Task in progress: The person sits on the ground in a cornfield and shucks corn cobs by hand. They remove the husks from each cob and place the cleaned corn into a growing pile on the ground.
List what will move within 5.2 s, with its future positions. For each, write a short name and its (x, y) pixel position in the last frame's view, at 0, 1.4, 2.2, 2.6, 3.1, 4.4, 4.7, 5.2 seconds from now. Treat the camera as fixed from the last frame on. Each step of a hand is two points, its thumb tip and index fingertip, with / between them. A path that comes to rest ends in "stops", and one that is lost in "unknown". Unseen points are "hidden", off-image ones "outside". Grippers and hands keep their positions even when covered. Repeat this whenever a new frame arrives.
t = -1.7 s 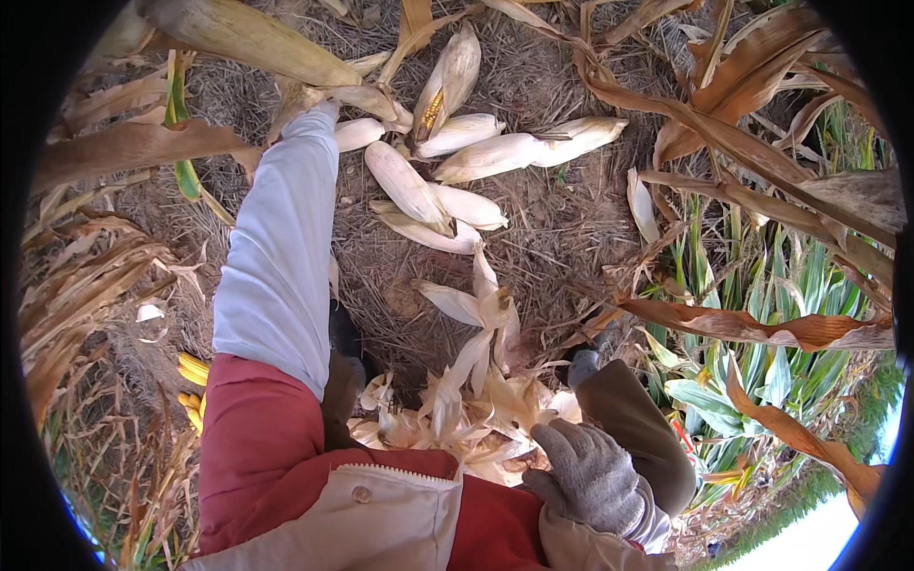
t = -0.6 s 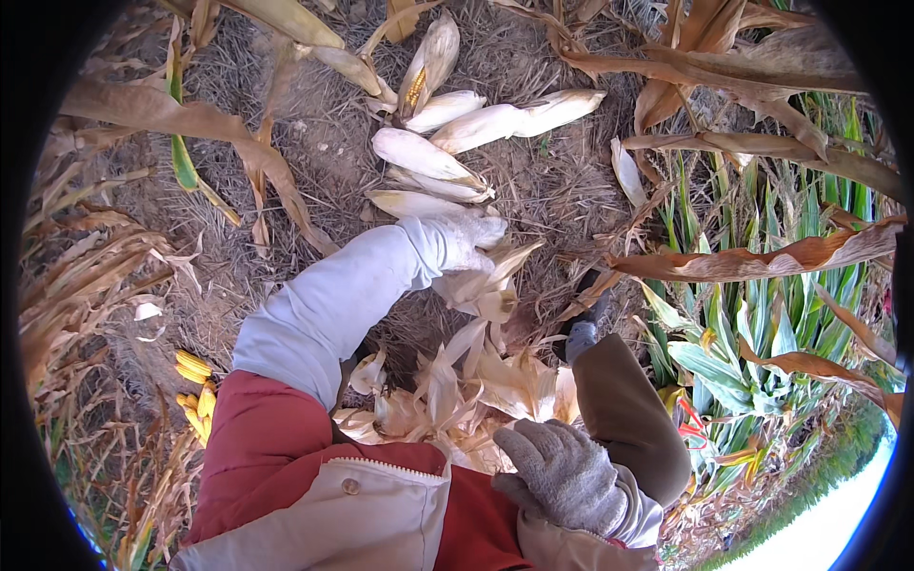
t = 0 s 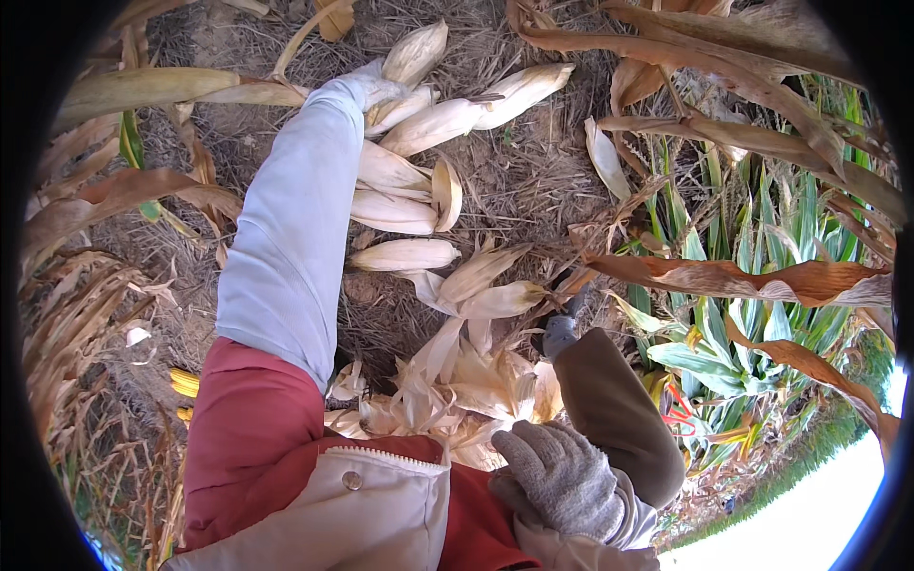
large corn cob: (523, 93) (525, 96) (426, 353) (447, 470) (483, 513) (589, 487) (563, 506) (518, 499)
corn cob with split husk: (410, 60) (464, 257) stops
left hand: (409, 91)/(408, 67) (492, 133)/(474, 120) (423, 347)/(425, 358) (437, 434)/(440, 439) (480, 492)/(483, 485) (466, 471)/(468, 453) (503, 482)/(503, 449) (532, 523)/(525, 498)
right hand: (501, 483)/(502, 437) (494, 510)/(493, 476) (479, 489)/(485, 459) (487, 396)/(475, 381) (492, 502)/(469, 486) (618, 484)/(591, 452) (603, 506)/(561, 505) (544, 484)/(514, 447)

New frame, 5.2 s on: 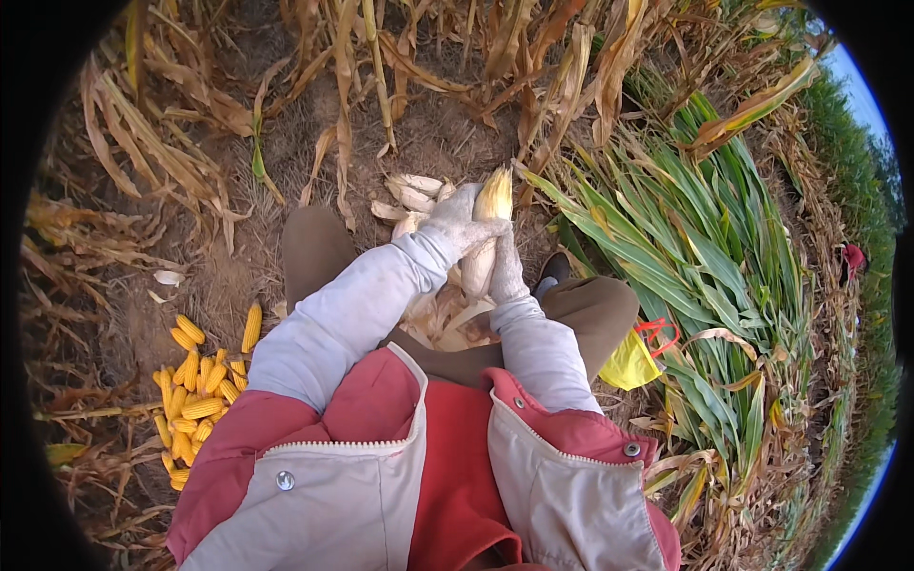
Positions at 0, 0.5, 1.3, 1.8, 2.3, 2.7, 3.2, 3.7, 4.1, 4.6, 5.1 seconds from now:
large corn cob: (487, 231) (482, 231) (523, 241) (478, 240) (475, 241) (477, 237) (514, 230) (539, 244) (525, 241) (527, 233) (481, 236)
left hand: (498, 218)/(484, 189) (476, 193)/(474, 187) (465, 211)/(469, 217) (450, 188)/(462, 186) (459, 189)/(468, 185) (450, 193)/(460, 187) (474, 201)/(489, 204) (421, 223)/(426, 222) (514, 251)/(514, 248) (430, 262)/(420, 247) (482, 209)/(469, 197)
right hand: (505, 227)/(480, 221) (488, 238)/(481, 229) (520, 230)/(506, 225) (489, 235)/(464, 236) (492, 236)/(466, 238) (493, 232)/(494, 218) (501, 226)/(498, 219) (556, 228)/(542, 222) (529, 225)/(517, 222) (526, 214)/(532, 215) (460, 236)/(477, 227)

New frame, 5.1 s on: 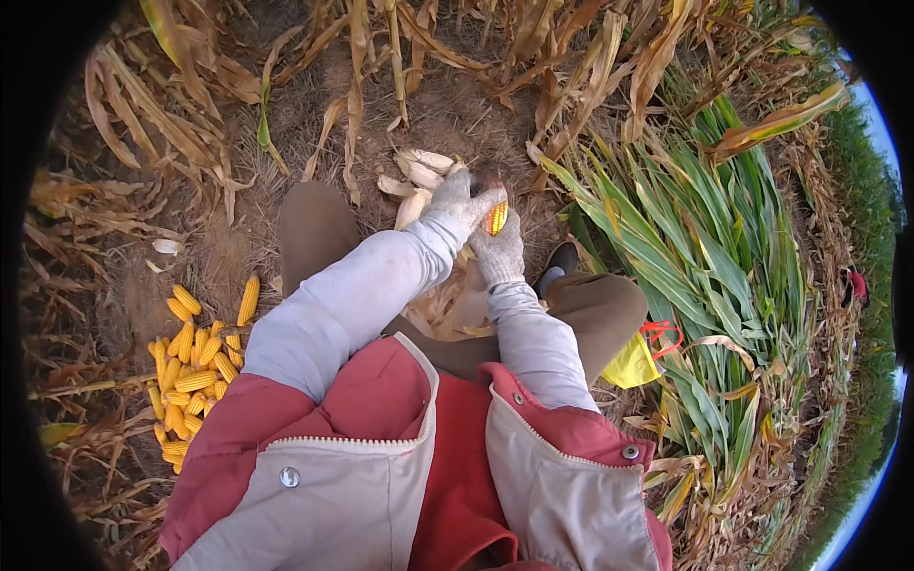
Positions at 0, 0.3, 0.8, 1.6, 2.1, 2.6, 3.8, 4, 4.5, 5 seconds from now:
large corn cob: (491, 223) (488, 225) (486, 225) (517, 234) (480, 244) (481, 248) (534, 220) (549, 228) (537, 225) (514, 230)
bunch of corn husks: hidden hidden hidden hidden hidden hidden (427, 216) (441, 220) (468, 266) (461, 251)
left hand: (495, 194)/(481, 180) (484, 184)/(474, 178) (470, 177)/(477, 174) (461, 231)/(451, 211) (473, 170)/(473, 168) (478, 169)/(494, 180) (454, 177)/(442, 137) (500, 255)/(497, 219) (495, 235)/(513, 233) (481, 228)/(494, 225)
right hand: (470, 221)/(488, 212) (472, 228)/(491, 208) (492, 211)/(485, 202) (526, 205)/(520, 197) (475, 226)/(472, 207) (486, 226)/(479, 211) (554, 207)/(556, 205) (559, 212)/(555, 207) (537, 210)/(544, 203) (509, 214)/(507, 208)

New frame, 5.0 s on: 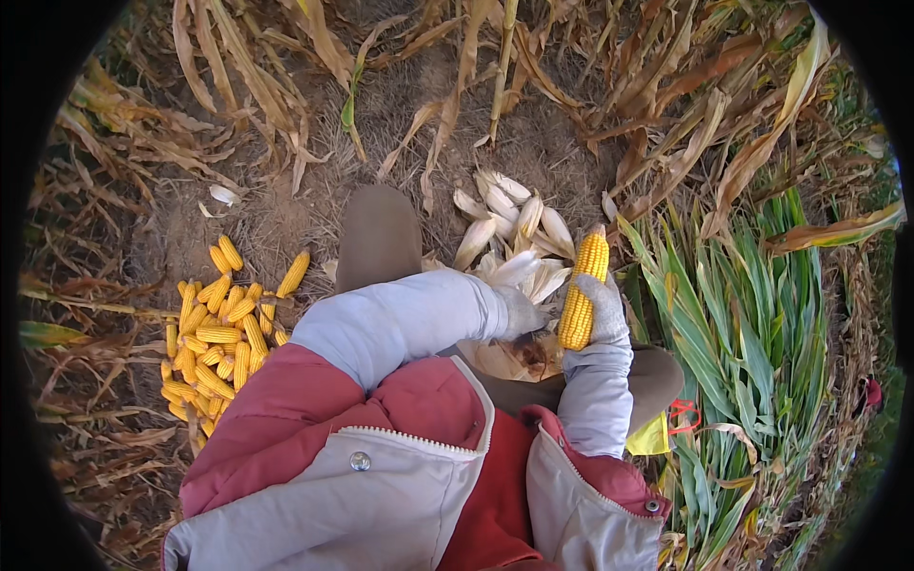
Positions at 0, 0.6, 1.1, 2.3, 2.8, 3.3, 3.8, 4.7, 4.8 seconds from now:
large corn cob: (584, 288) (589, 279) (557, 272) hidden hidden hidden hidden hidden hidden
pale corn cob: hidden hidden hidden hidden (535, 248) (535, 248) (533, 264) (600, 261) (598, 272)
bunch of corn husks: (514, 283) (411, 83) (431, 131) stops
left hand: (550, 275)/(563, 275) (503, 127)/(497, 93) (553, 292)/(555, 272) (527, 270)/(530, 238) (515, 328)/(518, 311) (494, 363)/(496, 363) (489, 295)/(493, 278) (556, 203)/(554, 181) (552, 206)/(551, 197)
right hand: (585, 273)/(582, 265) (627, 265)/(600, 252) (609, 256)/(590, 240) (663, 241)/(655, 236) (693, 270)/(680, 252) (685, 274)/(671, 264) (677, 260)/(666, 254) (573, 259)/(546, 248) (563, 262)/(544, 250)

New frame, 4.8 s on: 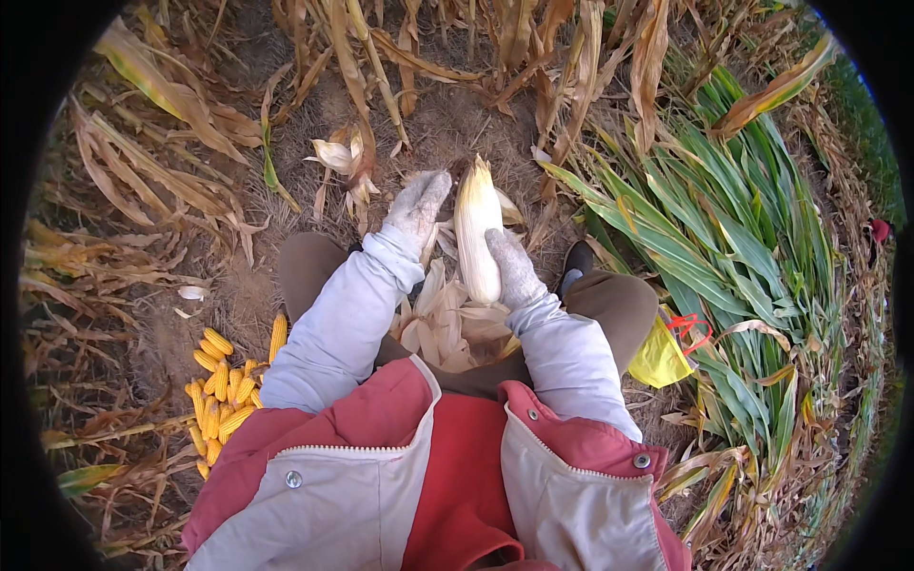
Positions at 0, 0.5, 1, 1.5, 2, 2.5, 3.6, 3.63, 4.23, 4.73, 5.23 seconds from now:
pale corn cob: (478, 231) (475, 240) (521, 216) (530, 219) (494, 232) (495, 231) (479, 227) (483, 228) (523, 222) (539, 221) (487, 230)
left hand: (450, 185)/(450, 176) (435, 178)/(444, 172) (447, 179)/(471, 175) (461, 256)/(460, 258) (477, 183)/(474, 177) (454, 191)/(463, 197) (455, 172)/(455, 177) (454, 172)/(456, 179) (480, 197)/(500, 198) (465, 266)/(470, 268) (481, 176)/(473, 171)
right hand: (487, 232)/(469, 227) (475, 225)/(456, 213) (493, 218)/(478, 208) (525, 205)/(510, 197) (503, 210)/(478, 204) (505, 217)/(480, 205) (468, 228)/(484, 203) (474, 225)/(484, 202) (513, 208)/(491, 202) (546, 204)/(518, 195) (483, 221)/(485, 207)

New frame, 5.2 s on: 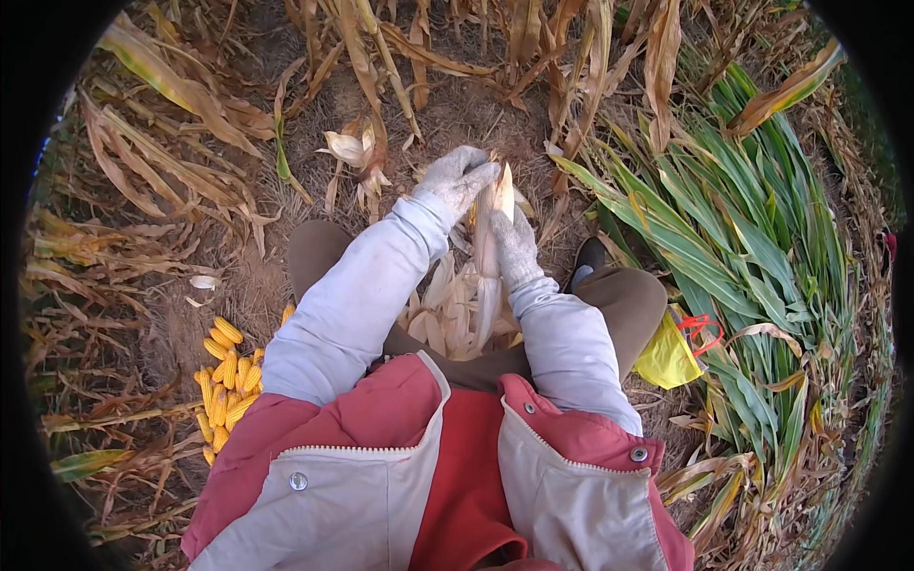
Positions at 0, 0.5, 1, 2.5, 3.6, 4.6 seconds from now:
pale corn cob: (493, 220) (496, 220) (486, 223) (528, 202) (509, 216) (525, 208)
left hand: (493, 168)/(486, 164) (472, 166)/(476, 174) (471, 165)/(474, 163) (488, 340)/(486, 328) (484, 178)/(485, 179) (454, 235)/(440, 219)
right hand: (495, 214)/(497, 200) (499, 215)/(494, 201) (488, 220)/(485, 207) (528, 199)/(530, 189) (532, 199)/(497, 195) (544, 193)/(532, 190)

